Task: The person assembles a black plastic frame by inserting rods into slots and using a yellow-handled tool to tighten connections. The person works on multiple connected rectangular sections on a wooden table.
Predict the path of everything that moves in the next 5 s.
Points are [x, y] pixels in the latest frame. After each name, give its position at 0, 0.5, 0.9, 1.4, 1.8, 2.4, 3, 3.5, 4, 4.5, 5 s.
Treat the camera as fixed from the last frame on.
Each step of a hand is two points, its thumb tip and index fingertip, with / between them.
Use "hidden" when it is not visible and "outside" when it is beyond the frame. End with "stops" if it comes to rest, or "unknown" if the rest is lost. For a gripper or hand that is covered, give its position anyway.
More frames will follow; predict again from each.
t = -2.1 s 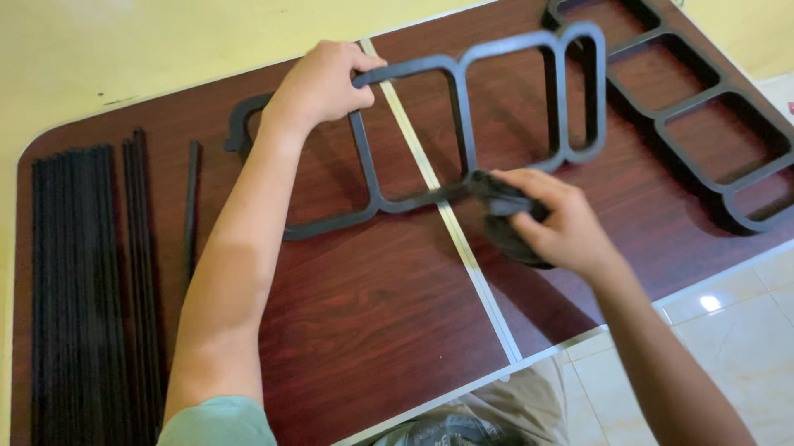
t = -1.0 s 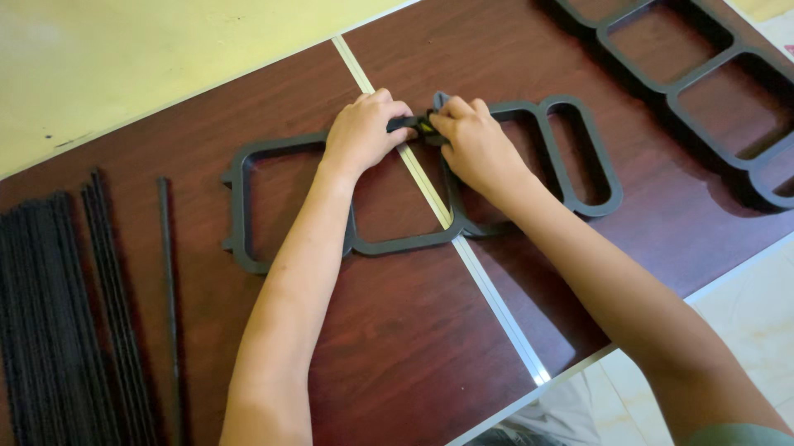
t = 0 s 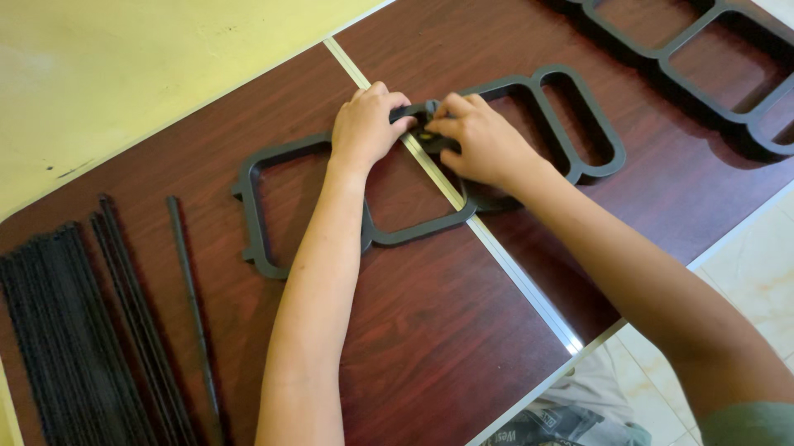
dark gray and yellow cloth: [434, 129] [473, 186] [435, 107] [483, 195] [499, 207] [555, 184] [459, 201] [433, 111] [544, 91] [587, 192] [556, 174]
right hand: [444, 154]/[428, 130] [478, 198]/[463, 162] [441, 118]/[432, 100] [483, 221]/[460, 194] [463, 223]/[453, 196] [555, 201]/[547, 173] [457, 219]/[446, 196] [442, 104]/[430, 95] [543, 111]/[528, 102] [577, 208]/[571, 184] [544, 191]/[543, 167]

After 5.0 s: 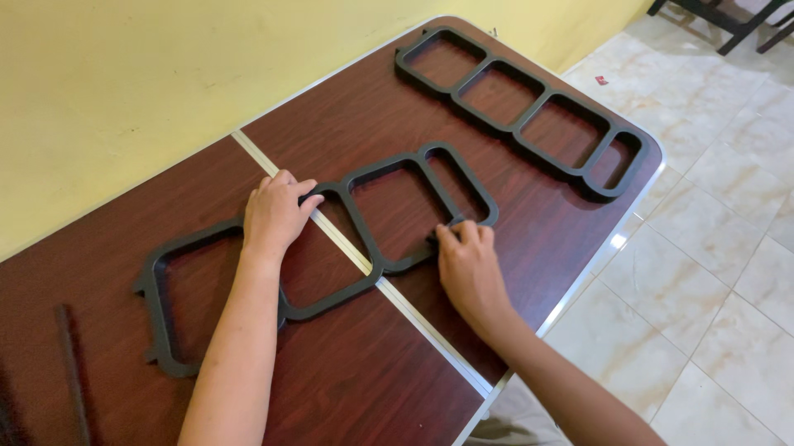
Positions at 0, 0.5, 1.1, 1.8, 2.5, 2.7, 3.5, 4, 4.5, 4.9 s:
dark gray and yellow cloth: [449, 230] [388, 259] [442, 217] [394, 188] [393, 243] [407, 251] [467, 249] [374, 240] [419, 189] [438, 215]
right hand: [442, 245]/[438, 226] [387, 283]/[376, 259] [438, 208]/[430, 196] [389, 164]/[390, 163] [385, 246]/[366, 241] [393, 277]/[375, 262] [456, 267]/[438, 243] [369, 230]/[352, 223] [410, 162]/[403, 158] [432, 195]/[421, 191]

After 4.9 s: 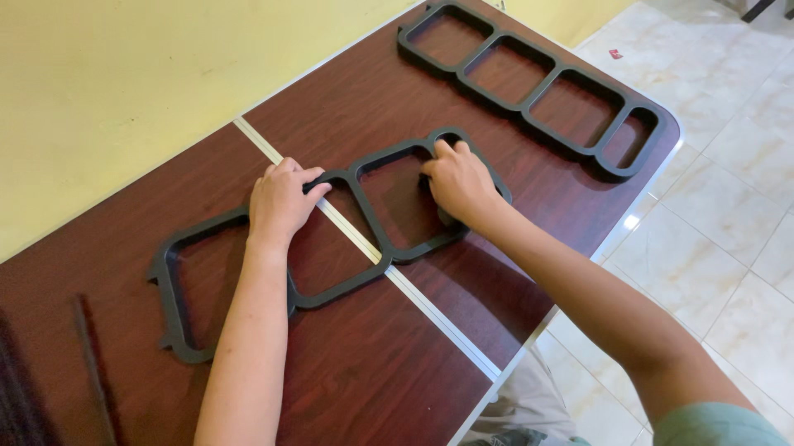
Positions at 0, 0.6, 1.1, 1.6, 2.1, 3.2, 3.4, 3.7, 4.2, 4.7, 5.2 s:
black plastic ladder-shaped frame: [370, 216] [364, 215] [364, 217] [366, 221] [367, 215] [375, 194] [383, 191] [390, 188] [389, 182] stops
dark gray and yellow cloth: [440, 198] [415, 168] [438, 184] [446, 168] [450, 177] [464, 181] [454, 184] [445, 190] [432, 203] [432, 176] [431, 227]
left hand: [327, 187]/[319, 172] [322, 189]/[316, 172] [324, 189]/[316, 174] [324, 191]/[315, 176] [324, 189]/[318, 171] [320, 162]/[343, 128] [339, 163]/[366, 141] [357, 172]/[379, 137] stops
right hand: [434, 177]/[423, 173] [403, 145]/[405, 133] [430, 159]/[428, 150] [433, 168]/[428, 153] [421, 149]/[415, 136] [462, 204]/[448, 185] [454, 203]/[442, 179] [444, 210]/[433, 178] [443, 225]/[433, 195] [432, 188]/[433, 160] [420, 217]/[409, 200]

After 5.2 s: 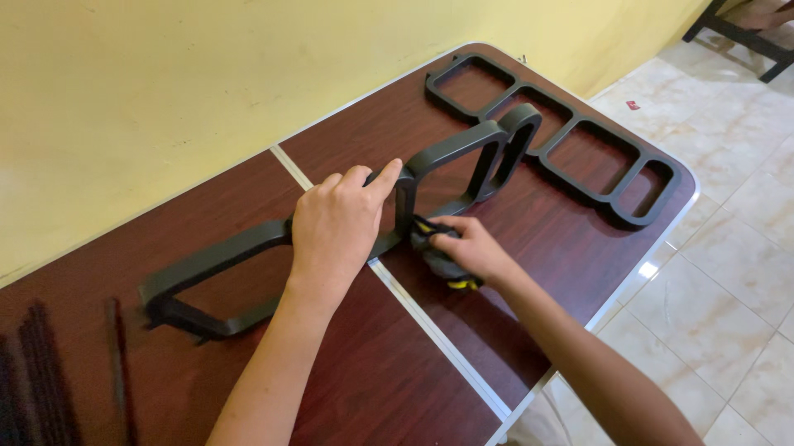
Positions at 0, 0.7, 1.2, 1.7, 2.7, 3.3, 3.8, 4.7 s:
dark gray and yellow cloth: [442, 254] [430, 248] [444, 235] [427, 258] [494, 155] [485, 169] [486, 157] [426, 251]
right hand: [432, 243]/[422, 226] [425, 243]/[421, 219] [440, 212]/[422, 199] [423, 250]/[408, 225] [494, 177]/[470, 148] [492, 192]/[465, 165] [495, 179]/[471, 151] [423, 236]/[416, 214]

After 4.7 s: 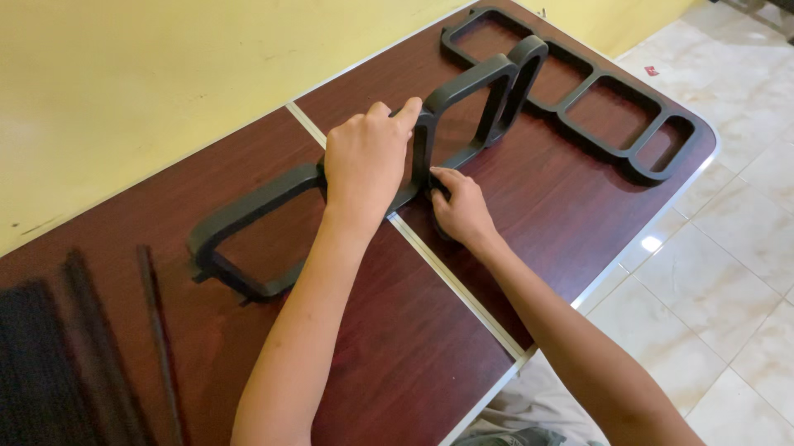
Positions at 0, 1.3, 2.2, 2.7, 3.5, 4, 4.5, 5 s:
dark gray and yellow cloth: [439, 204] [438, 180] [440, 181] [445, 199] [446, 180] [467, 175] [481, 171] [438, 226]
right hand: [436, 189]/[430, 168] [439, 154]/[432, 120] [439, 161]/[429, 125] [451, 203]/[431, 175] [439, 202]/[429, 167] [465, 200]/[446, 168] [474, 194]/[461, 162] [434, 197]/[422, 169]

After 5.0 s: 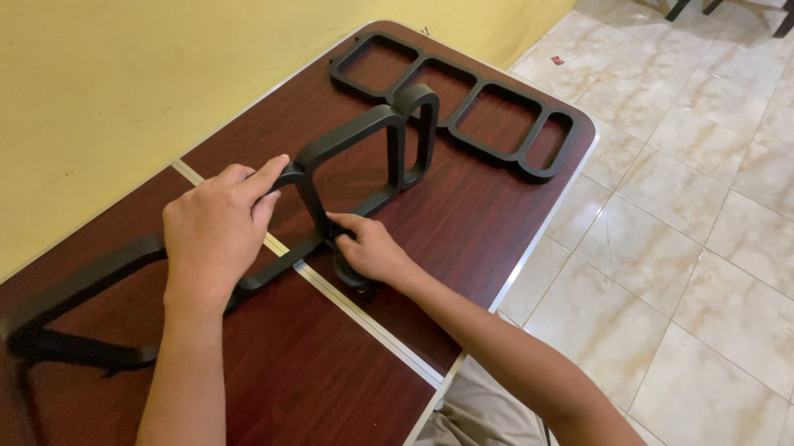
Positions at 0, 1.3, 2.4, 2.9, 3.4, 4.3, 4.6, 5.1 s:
black plastic ladder-shaped frame: [314, 206] [312, 202] [305, 227] [339, 276] [361, 299] [325, 277] [337, 254] [326, 236]
dark gray and yellow cloth: [350, 264] [356, 222] [360, 216] [386, 207] [391, 223] [420, 187] [409, 188] [410, 167]
left hand: [276, 194]/[282, 161] [274, 190]/[285, 158] [265, 186]/[278, 151] [294, 220]/[314, 196] [322, 245]/[343, 229] [280, 233]/[295, 205] [289, 208]/[304, 187] [275, 216]/[308, 174]
right hand: [338, 236]/[322, 210] [348, 201]/[338, 175] [365, 245]/[344, 209] [388, 226]/[357, 217] [406, 253]/[380, 254] [416, 213]/[385, 206] [423, 206]/[395, 186] [420, 181]/[392, 167]

